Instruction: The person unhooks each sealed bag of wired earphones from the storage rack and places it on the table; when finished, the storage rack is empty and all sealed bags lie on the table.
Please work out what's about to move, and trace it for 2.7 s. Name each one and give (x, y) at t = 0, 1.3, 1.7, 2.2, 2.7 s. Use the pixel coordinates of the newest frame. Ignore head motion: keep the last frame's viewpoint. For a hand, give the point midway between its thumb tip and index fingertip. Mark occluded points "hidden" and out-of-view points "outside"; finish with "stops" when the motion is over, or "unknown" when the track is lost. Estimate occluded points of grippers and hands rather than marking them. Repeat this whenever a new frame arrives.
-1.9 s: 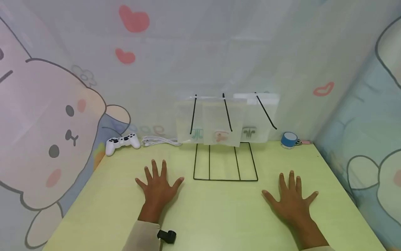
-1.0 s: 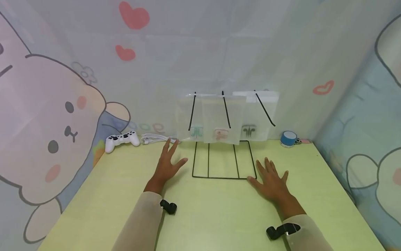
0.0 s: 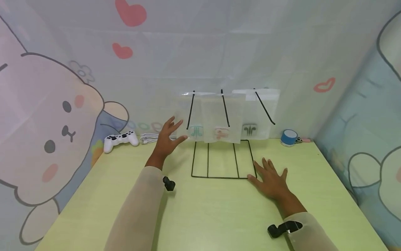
sealed bag with blue earphones: (192, 117) (187, 120) (184, 120) (177, 122) (174, 127)

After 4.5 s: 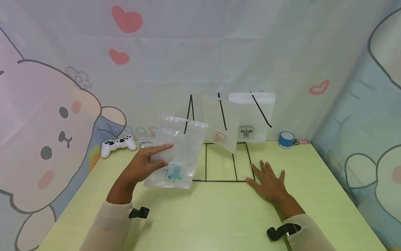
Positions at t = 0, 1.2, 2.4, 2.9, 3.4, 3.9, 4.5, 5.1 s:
sealed bag with blue earphones: hidden hidden (176, 162) (168, 163) (166, 166) (165, 167) (167, 171) (167, 175)
left hand: (171, 153) (177, 164) (175, 162) (169, 161) (166, 164) (167, 164) (165, 164) (168, 159)

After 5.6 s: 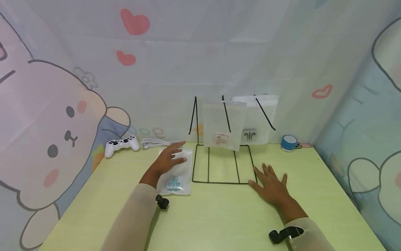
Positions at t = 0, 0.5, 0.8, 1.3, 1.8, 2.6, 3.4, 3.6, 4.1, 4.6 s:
sealed bag with pink earphones: (224, 125) (224, 125) (224, 125) (224, 125) (224, 125) (226, 127) (223, 131) (223, 134) (224, 139) (223, 143)
left hand: (186, 149) (196, 142) (200, 138) (206, 134) (212, 135) (222, 138) (220, 137) (219, 138) (218, 141) (217, 145)

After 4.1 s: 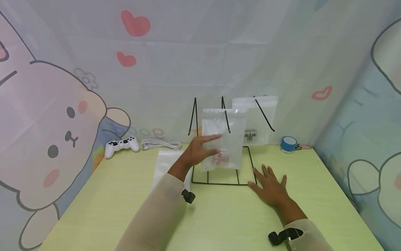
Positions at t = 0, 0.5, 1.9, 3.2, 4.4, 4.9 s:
sealed bag with pink earphones: (223, 139) (222, 143) (223, 152) (218, 156) (191, 162) (176, 162)
left hand: (218, 142) (216, 146) (216, 156) (212, 159) (187, 160) (174, 158)

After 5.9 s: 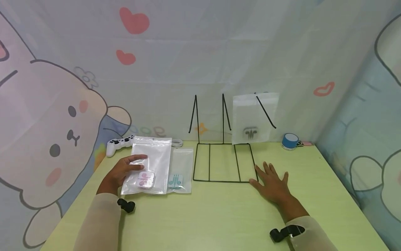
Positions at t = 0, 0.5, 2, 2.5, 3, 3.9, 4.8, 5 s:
sealed bag with pink earphones: (148, 166) (138, 168) (133, 172) stops
left hand: (149, 160) (141, 162) (134, 163) (146, 158) (165, 158) (196, 161) (216, 166) (219, 167)

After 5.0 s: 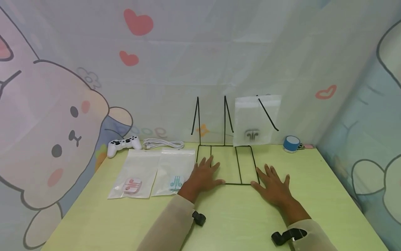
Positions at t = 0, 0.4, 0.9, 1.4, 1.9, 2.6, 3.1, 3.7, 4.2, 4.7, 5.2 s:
sealed bag with black earphones: (256, 120) (256, 120) (256, 120) (256, 120) (256, 120) (256, 120) (256, 120) (253, 122) (256, 125) (255, 125) (258, 130)

